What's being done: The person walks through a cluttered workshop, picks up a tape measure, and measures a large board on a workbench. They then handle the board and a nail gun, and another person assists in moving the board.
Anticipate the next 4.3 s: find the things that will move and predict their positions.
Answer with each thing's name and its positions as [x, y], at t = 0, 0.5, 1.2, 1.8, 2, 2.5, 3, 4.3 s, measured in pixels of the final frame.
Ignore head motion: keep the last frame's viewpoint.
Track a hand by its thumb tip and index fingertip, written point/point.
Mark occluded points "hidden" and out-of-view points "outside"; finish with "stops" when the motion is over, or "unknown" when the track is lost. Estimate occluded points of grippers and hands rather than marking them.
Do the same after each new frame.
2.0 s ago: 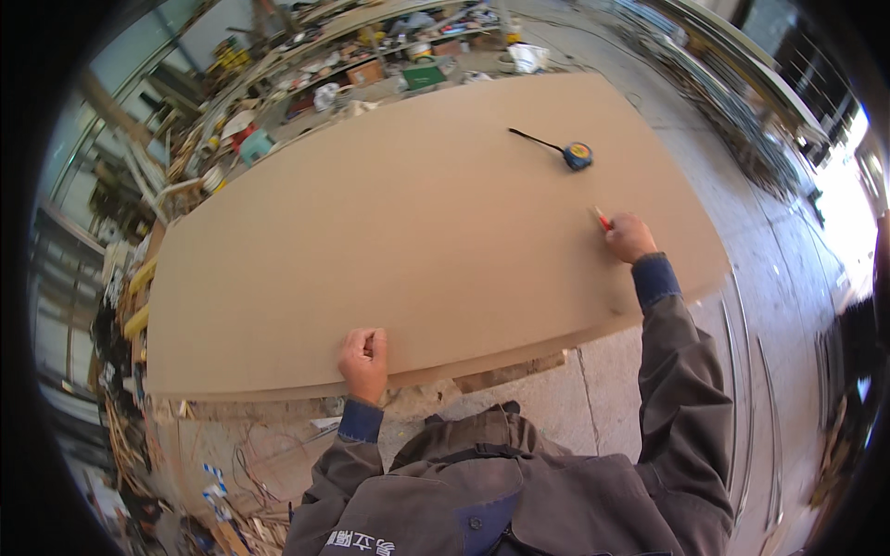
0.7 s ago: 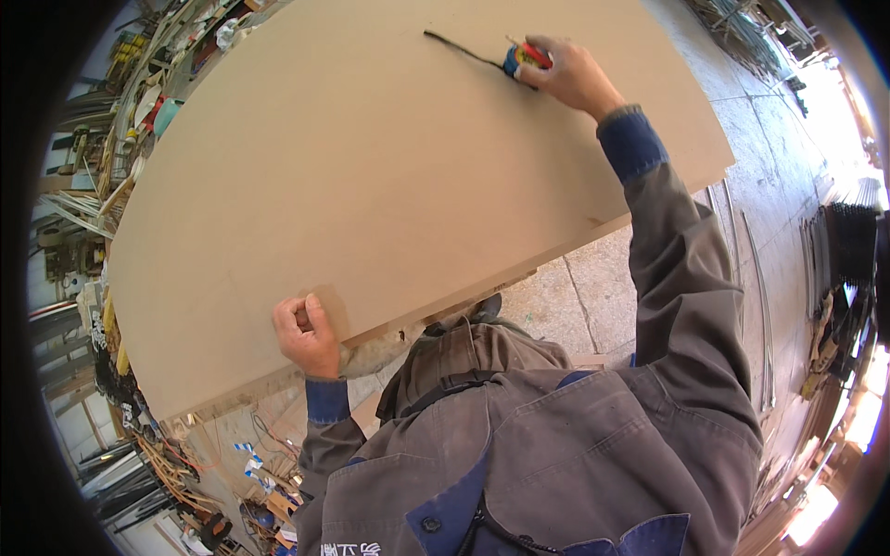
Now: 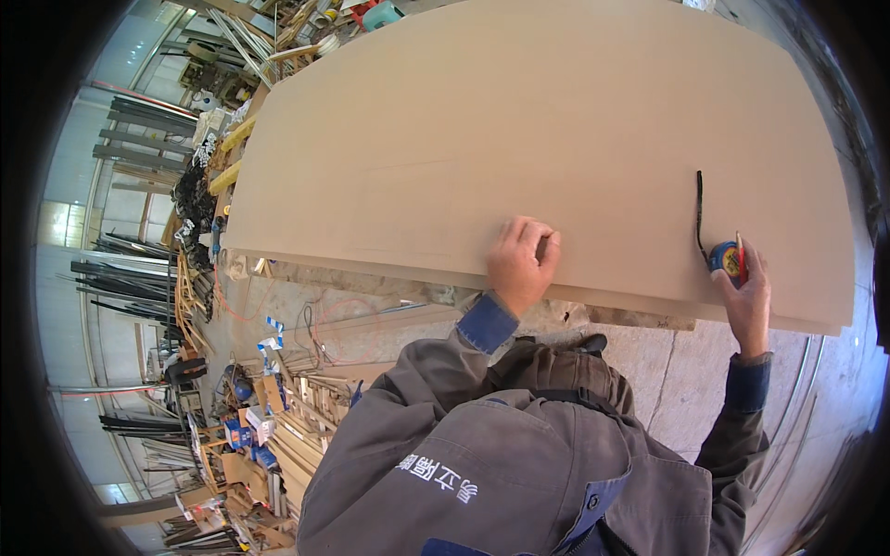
blue and yellow tape measure: [726, 261] [631, 262] [433, 356] [402, 360] [387, 363] [356, 348] [350, 309] [346, 259]
red carpenter pencil: [741, 259] [672, 253] [479, 320] [434, 318] [412, 328] [369, 322] [403, 273] [398, 268]
left hand: [554, 236]/[548, 235] [546, 294]/[541, 257] [389, 343]/[409, 334] [350, 360]/[366, 354] [338, 364]/[351, 356] [313, 345]/[322, 339] [312, 302]/[317, 299] [370, 330]/[378, 329]
right hand: [723, 273]/[741, 240] [611, 277]/[639, 238] [417, 346]/[416, 337] [367, 355]/[373, 354] [347, 359]/[349, 358] [312, 333]/[316, 334] [349, 281]/[349, 273] [448, 411]/[452, 410]

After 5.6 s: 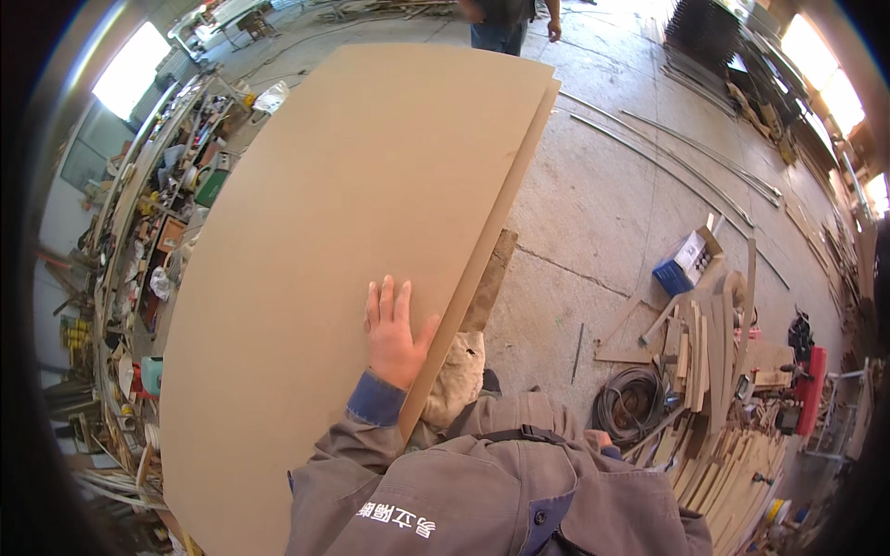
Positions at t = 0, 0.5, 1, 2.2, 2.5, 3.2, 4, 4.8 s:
left hand: [436, 321]/[411, 285] [438, 314]/[402, 277] [436, 222]/[389, 204] [345, 179]/[307, 196] [380, 125]/[341, 135] [413, 88]/[378, 94] [373, 121]/[349, 129] [390, 102]/[369, 107]
right hand: [579, 441]/[580, 437] [588, 395]/[589, 390] [616, 337]/[614, 336] [638, 272]/[639, 276] [630, 260]/[626, 261] [605, 211]/[600, 216] [592, 198]/[591, 203] [596, 207]/[593, 213]

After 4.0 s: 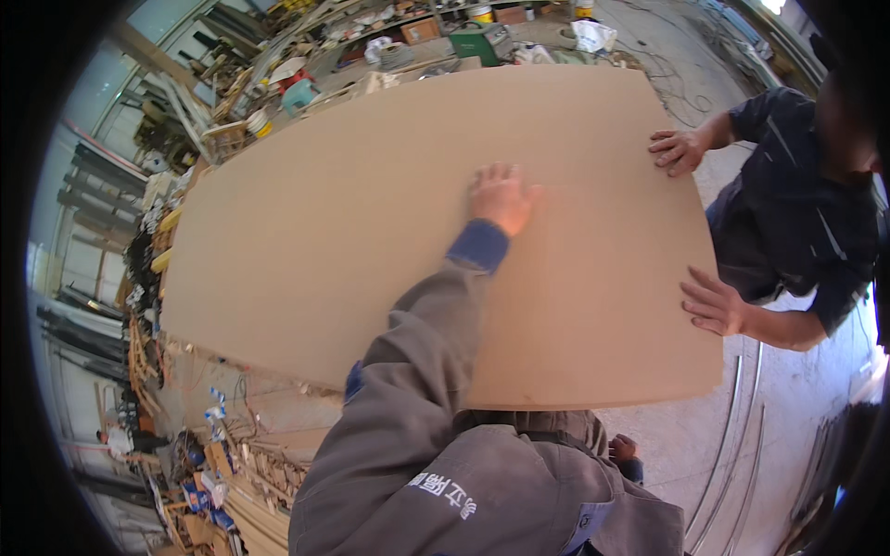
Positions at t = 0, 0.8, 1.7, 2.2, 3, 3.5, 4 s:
left hand: [535, 190]/[514, 169] [574, 190]/[556, 170] [594, 200]/[577, 176] [590, 199]/[574, 168] [562, 226]/[553, 210] [554, 298]/[528, 254] [545, 325]/[525, 296]
right hand: [614, 440]/[610, 440] [603, 449]/[598, 446] [621, 448]/[616, 444] [625, 453]/[619, 451] [630, 448]/[624, 447] [636, 433]/[631, 435] [612, 456]/[611, 453]

